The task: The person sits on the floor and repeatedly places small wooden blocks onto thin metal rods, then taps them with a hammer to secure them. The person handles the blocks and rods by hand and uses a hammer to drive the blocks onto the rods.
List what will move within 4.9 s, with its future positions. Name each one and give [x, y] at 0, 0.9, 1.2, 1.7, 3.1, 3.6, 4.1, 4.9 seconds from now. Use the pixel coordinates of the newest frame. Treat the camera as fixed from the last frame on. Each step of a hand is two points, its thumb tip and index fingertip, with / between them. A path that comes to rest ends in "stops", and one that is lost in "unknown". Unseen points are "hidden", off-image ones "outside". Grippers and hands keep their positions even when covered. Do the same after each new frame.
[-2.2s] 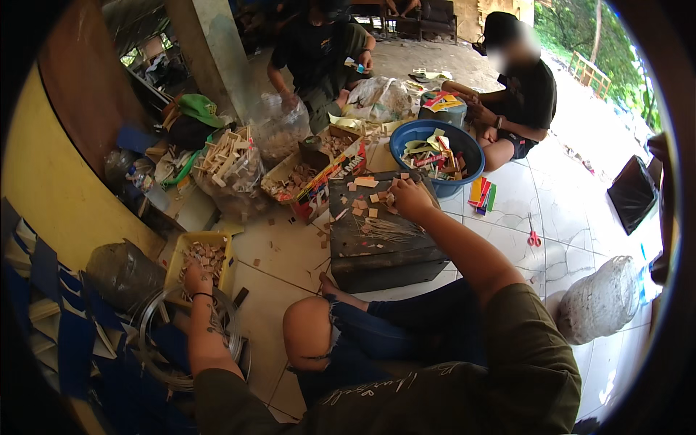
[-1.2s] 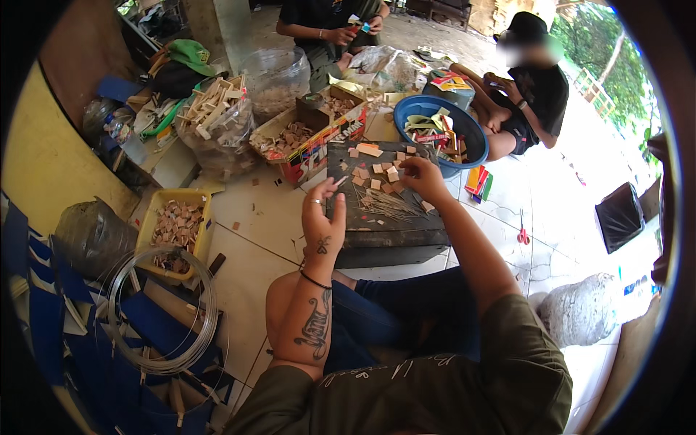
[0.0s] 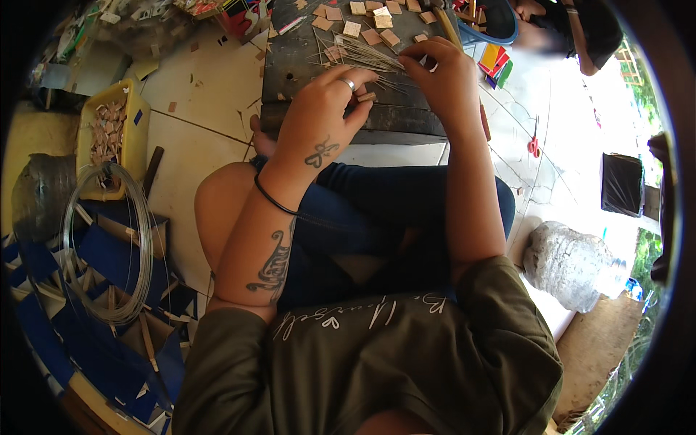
wooden-handled hammer: [456, 41] [456, 41] [456, 41] [456, 41] [474, 63] [497, 123] [460, 143] [485, 95]
small square wooden block: [367, 97] [381, 100] [380, 101] [381, 99] [386, 89] [392, 82] stops
thin metal rod: [396, 57] [390, 95] [389, 96] [392, 92] hidden hidden hidden hidden
left hand: [370, 101]/[376, 80] [378, 107]/[375, 94] [380, 107]/[374, 97] [379, 107]/[374, 95] [390, 94]/[384, 94] [395, 88]/[389, 85] stops
right hand: [403, 59]/[405, 52] [394, 89]/[398, 81] [393, 89]/[397, 81] [399, 84]/[402, 79] [484, 94]/[485, 77] [509, 205]/[511, 169] [490, 221]/[502, 182] [495, 139]/[501, 112]

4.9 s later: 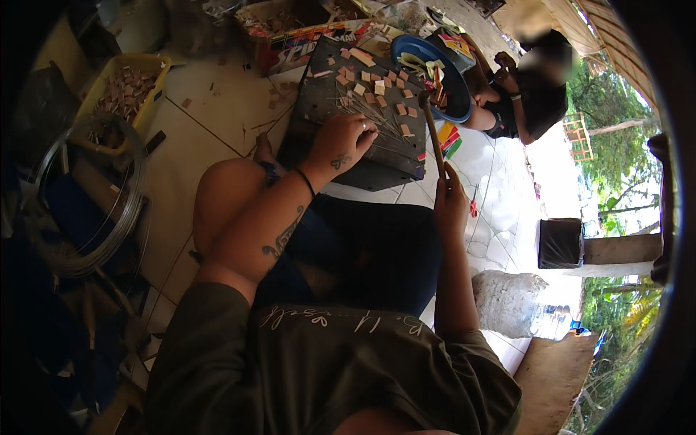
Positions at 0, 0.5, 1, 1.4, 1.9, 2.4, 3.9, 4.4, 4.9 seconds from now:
wooden-handled hammer: [436, 147] [424, 123] [449, 130] [449, 130] [449, 130] [449, 130] [449, 171] [447, 166] [453, 178]
small square wooden block: [374, 130] [373, 135] [373, 140] [368, 141] [362, 142] [362, 139] stops
left hand: [375, 134]/[371, 132] [367, 132]/[363, 130] [373, 148]/[373, 142] [363, 140]/[360, 140] [362, 143]/[361, 144] [359, 144]/[366, 133] [365, 136]/[360, 137] [363, 136]/[360, 137] [367, 142]/[361, 137]
right hand: [440, 179]/[446, 162] [406, 150]/[417, 133] [386, 137]/[390, 136] [381, 136]/[378, 140] [377, 133]/[369, 143] [396, 132]/[404, 128] [433, 227]/[439, 197] [431, 226]/[437, 197] [442, 227]/[444, 205]

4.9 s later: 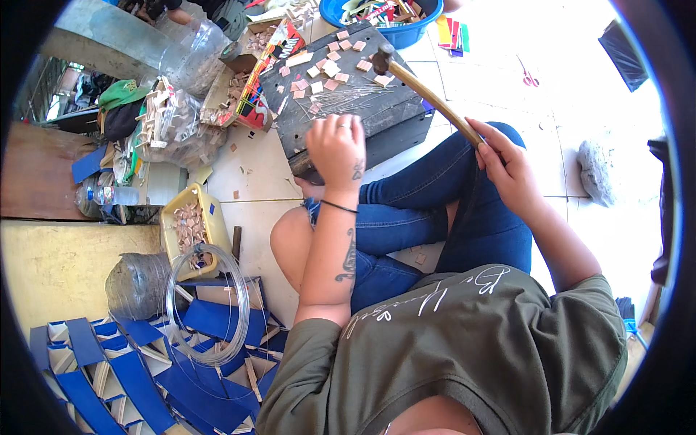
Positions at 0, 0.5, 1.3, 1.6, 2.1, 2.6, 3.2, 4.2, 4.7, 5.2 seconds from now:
wooden-handled hammer: [433, 100] [426, 140] [437, 108] [416, 109] [391, 118] [388, 123] [407, 71] [389, 74] [407, 82] [407, 82]
left hand: [361, 121]/[353, 122] [364, 131]/[360, 122] [353, 123]/[348, 119] [348, 120]/[346, 121] [352, 121]/[348, 124] [350, 122]/[347, 123] [353, 120]/[350, 120] [232, 146]/[222, 145] [286, 130]/[277, 118] [335, 79]/[329, 76]
right hand: [481, 147]/[468, 121] [472, 176]/[460, 150] [485, 157]/[472, 133] [473, 155]/[458, 130] [462, 160]/[439, 128] [456, 155]/[434, 123] [455, 113]/[443, 88] [417, 109]/[407, 83] [364, 91]/[364, 86] [375, 83]/[378, 75]

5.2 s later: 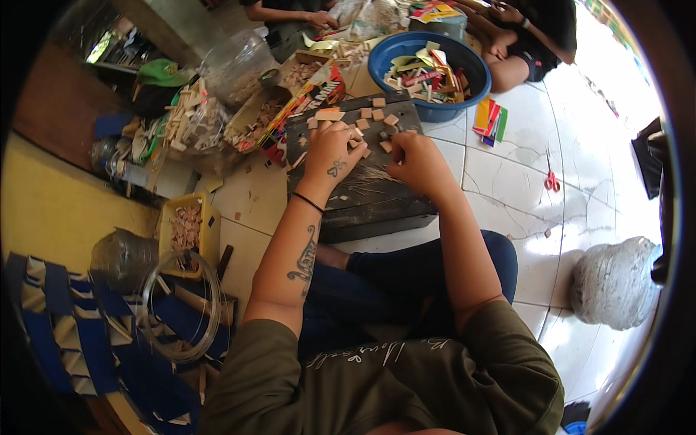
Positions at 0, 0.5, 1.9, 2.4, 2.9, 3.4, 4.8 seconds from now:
small square wooden block: [358, 133] [356, 136] [364, 204] stops
left hand: [358, 147]/[353, 141] [360, 157]/[357, 145] [363, 210]/[359, 203] [363, 208]/[359, 201] [365, 196]/[361, 195] [364, 198]/[359, 197] [365, 212]/[359, 206]
right hand: [393, 166]/[399, 159] [414, 137]/[405, 122] [367, 198]/[372, 194] [363, 200]/[368, 195] [412, 188]/[423, 161] [373, 205]/[377, 183] [367, 202]/[368, 194]

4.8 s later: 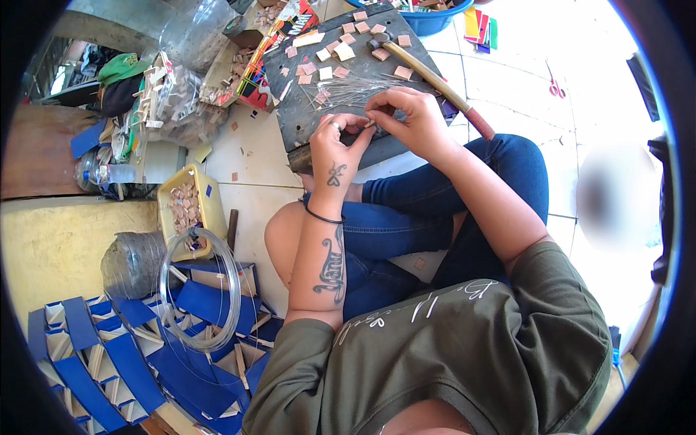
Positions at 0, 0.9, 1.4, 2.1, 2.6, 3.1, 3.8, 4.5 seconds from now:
wooden-handled hammer: [433, 80] [433, 80] [432, 63] [425, 102] [416, 103] [416, 118] [408, 66] [424, 74]
small square wooden block: [369, 124] [361, 117] [372, 114] [373, 109] [374, 111] [374, 111] [376, 117] [379, 123]
left hand: [371, 130]/[363, 124] [370, 119]/[363, 123] [372, 113]/[366, 117] [377, 110]/[371, 116] [377, 112]/[370, 118] [377, 112]/[371, 117] [389, 130]/[385, 130] [378, 126]/[387, 128]
right hand: [372, 116]/[371, 108] [374, 117]/[373, 100] [459, 95]/[448, 68] [494, 164]/[471, 126] [490, 164]/[459, 130] [490, 165]/[463, 132] [422, 108]/[421, 83] [382, 111]/[388, 115]

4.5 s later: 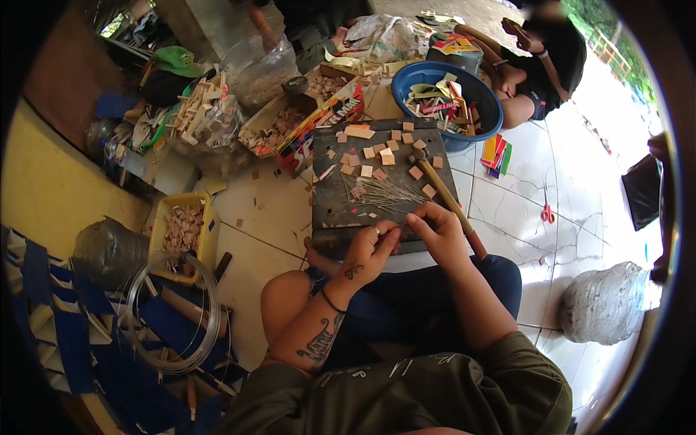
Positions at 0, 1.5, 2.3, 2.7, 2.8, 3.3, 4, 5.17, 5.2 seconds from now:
wooden-handled hammer: [447, 198] [444, 188] [424, 240] [428, 224] [423, 240] [447, 199] [426, 161] stops
small square wooden block: [398, 228] [383, 220] [381, 210] [381, 211] [382, 211] [384, 212] hidden hidden hidden
left hand: [398, 231]/[403, 234] [386, 222]/[381, 219] [382, 211]/[377, 212] [383, 212]/[378, 213] [383, 213]/[378, 215] [386, 213]/[382, 214] [205, 208]/[209, 199] [348, 171]/[343, 154] [359, 167]/[354, 149]
right hand: [405, 220]/[408, 223] [456, 217]/[460, 198] [458, 285]/[449, 251] [459, 281]/[455, 246] [457, 280]/[452, 246] [470, 253]/[469, 223] [476, 225]/[488, 198] [424, 176]/[424, 174] [426, 174]/[426, 172]

